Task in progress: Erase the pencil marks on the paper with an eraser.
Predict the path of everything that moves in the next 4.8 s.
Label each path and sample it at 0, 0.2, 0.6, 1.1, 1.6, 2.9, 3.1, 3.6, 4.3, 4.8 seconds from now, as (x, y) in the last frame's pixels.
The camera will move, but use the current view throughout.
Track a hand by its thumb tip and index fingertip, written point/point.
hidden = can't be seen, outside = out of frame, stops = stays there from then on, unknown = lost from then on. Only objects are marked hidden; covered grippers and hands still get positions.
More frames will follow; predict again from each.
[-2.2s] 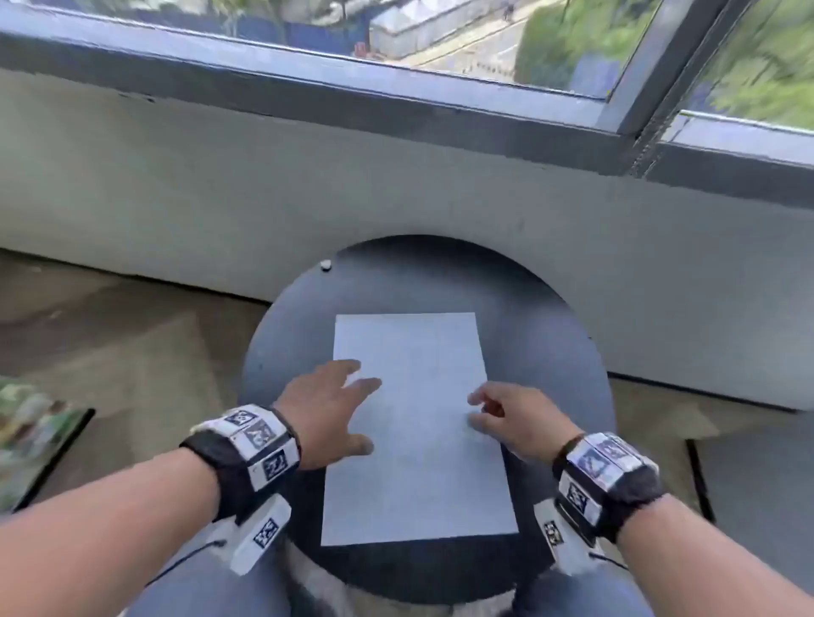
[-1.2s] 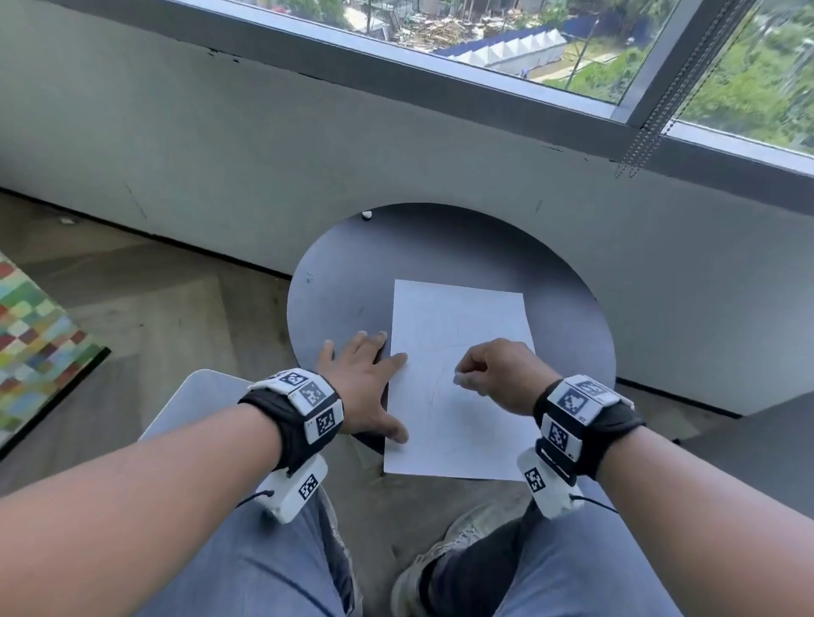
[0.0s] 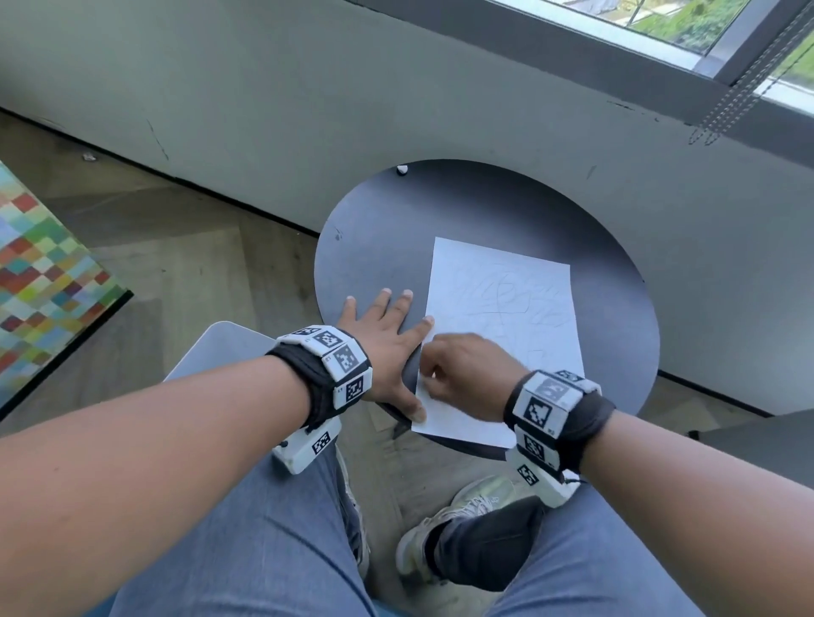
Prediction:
right hand: (424, 375)/(430, 378) (437, 346)/(445, 349) (428, 367)/(434, 369) (437, 359)/(447, 362) (441, 356)/(450, 358) (464, 338)/(472, 344) (456, 382)/(467, 384) (457, 390)/(469, 392) (469, 342)/(477, 346) (447, 392)/(460, 395)

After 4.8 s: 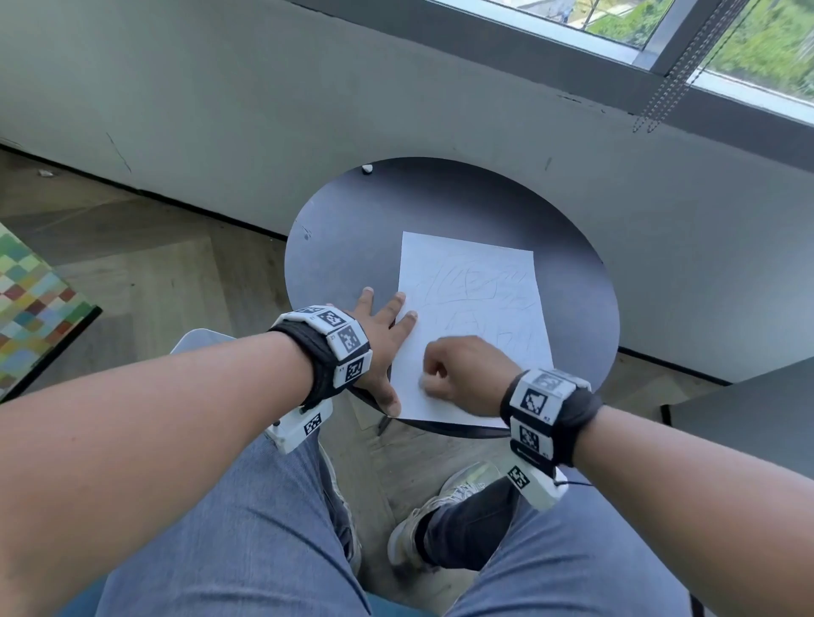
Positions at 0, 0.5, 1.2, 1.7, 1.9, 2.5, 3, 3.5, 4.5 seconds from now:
white paper sheet with pencil marks: (469, 327) (469, 327) (471, 320) (470, 321) (470, 321) (470, 321) (470, 321) (468, 336) (476, 361)
left hand: (398, 415)/(410, 313) (397, 415)/(422, 318) (418, 413)/(424, 317) (420, 413)/(425, 317) (418, 413)/(425, 317) (418, 412)/(427, 318) (417, 414)/(426, 319) (400, 428)/(421, 329) (413, 405)/(409, 311)
right hand: (421, 378)/(433, 379) (419, 392)/(432, 396) (433, 394)/(445, 401) (428, 399)/(441, 404) (455, 352)/(463, 359) (464, 339)/(471, 345) (457, 339)/(465, 344) (433, 382)/(443, 386) (441, 323)/(446, 329)

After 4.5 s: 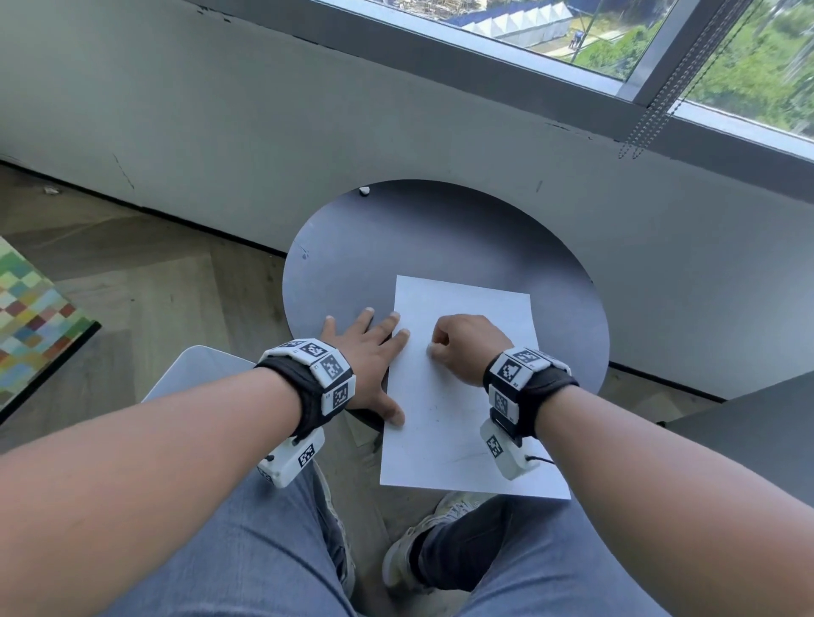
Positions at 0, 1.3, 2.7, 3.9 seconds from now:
right hand: (434, 341)/(439, 347) (413, 355)/(420, 360) (434, 310)/(438, 317) (434, 312)/(439, 318)

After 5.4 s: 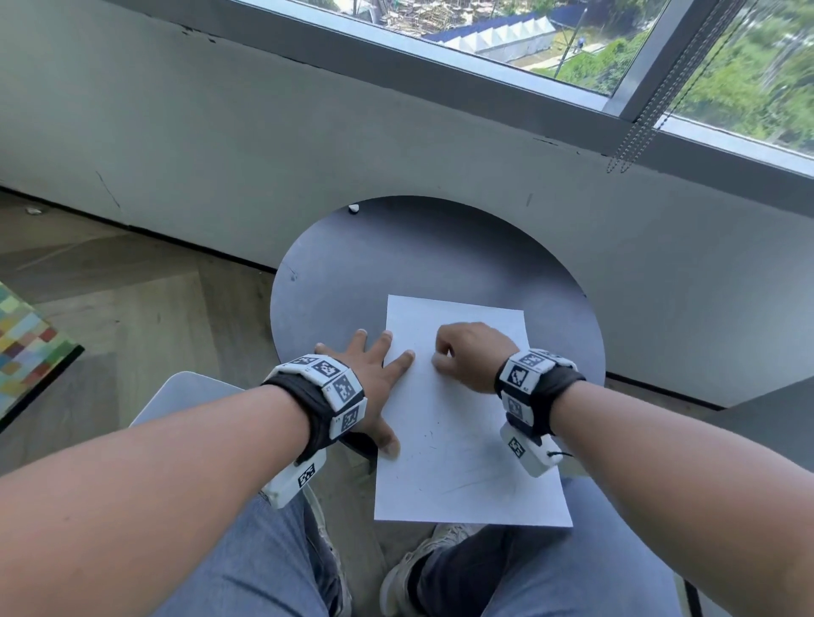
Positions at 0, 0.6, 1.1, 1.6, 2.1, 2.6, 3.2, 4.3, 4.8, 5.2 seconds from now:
left hand: (398, 454)/(408, 349) (399, 454)/(419, 356) (397, 454)/(421, 355) (396, 455)/(420, 357) (396, 454)/(420, 356) (398, 454)/(425, 360) (398, 455)/(427, 361) (401, 470)/(430, 364) stops
right hand: (436, 356)/(444, 359) (459, 359)/(465, 365) (454, 360)/(461, 366) (438, 364)/(446, 370) (434, 376)/(439, 379) (431, 405)/(439, 407) (431, 418)/(439, 421) (434, 413)/(442, 416) (453, 395)/(461, 398) (470, 376)/(475, 382)

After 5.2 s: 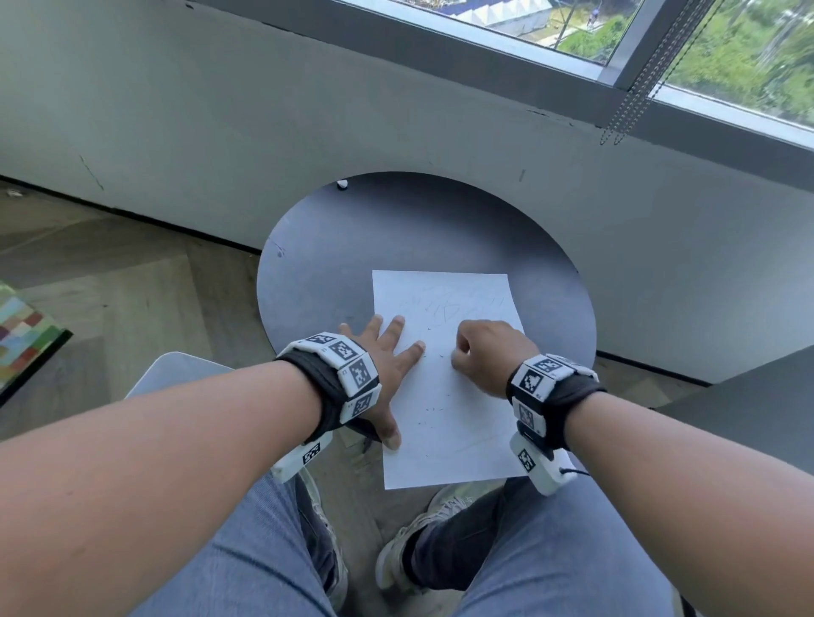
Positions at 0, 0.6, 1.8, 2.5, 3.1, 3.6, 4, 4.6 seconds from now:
left hand: (394, 444)/(420, 339) (392, 444)/(419, 338) (392, 445)/(420, 338) (393, 445)/(432, 346) stops
right hand: (460, 350)/(466, 356) (475, 358)/(482, 364) (485, 340)/(489, 346) (477, 361)/(485, 368) (469, 338)/(474, 345) (468, 325)/(473, 332) (468, 330)/(473, 338) (490, 345)/(496, 353)

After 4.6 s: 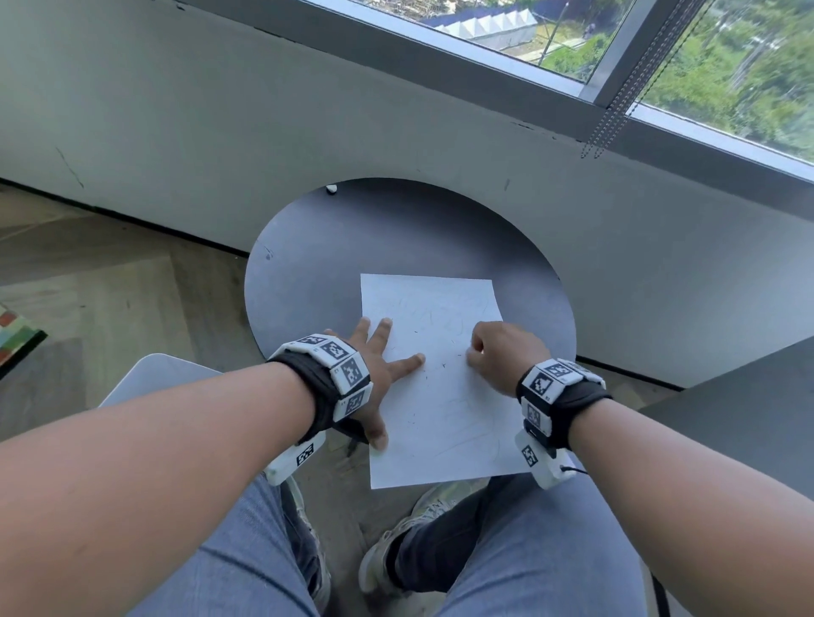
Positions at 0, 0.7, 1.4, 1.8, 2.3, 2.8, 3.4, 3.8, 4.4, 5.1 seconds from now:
left hand: (383, 447)/(421, 351) (384, 447)/(420, 350) (384, 446)/(420, 350) (384, 447)/(421, 352) (383, 449)/(420, 353) (381, 446)/(420, 349) (403, 452)/(429, 356) stops
right hand: (475, 349)/(481, 356) (460, 380)/(468, 386) (443, 407)/(451, 411) (475, 364)/(479, 372) (467, 364)/(472, 372) (444, 418)/(452, 421) (458, 400)/(466, 407) (485, 367)/(488, 375) (458, 391)/(467, 397) (459, 377)/(465, 383)

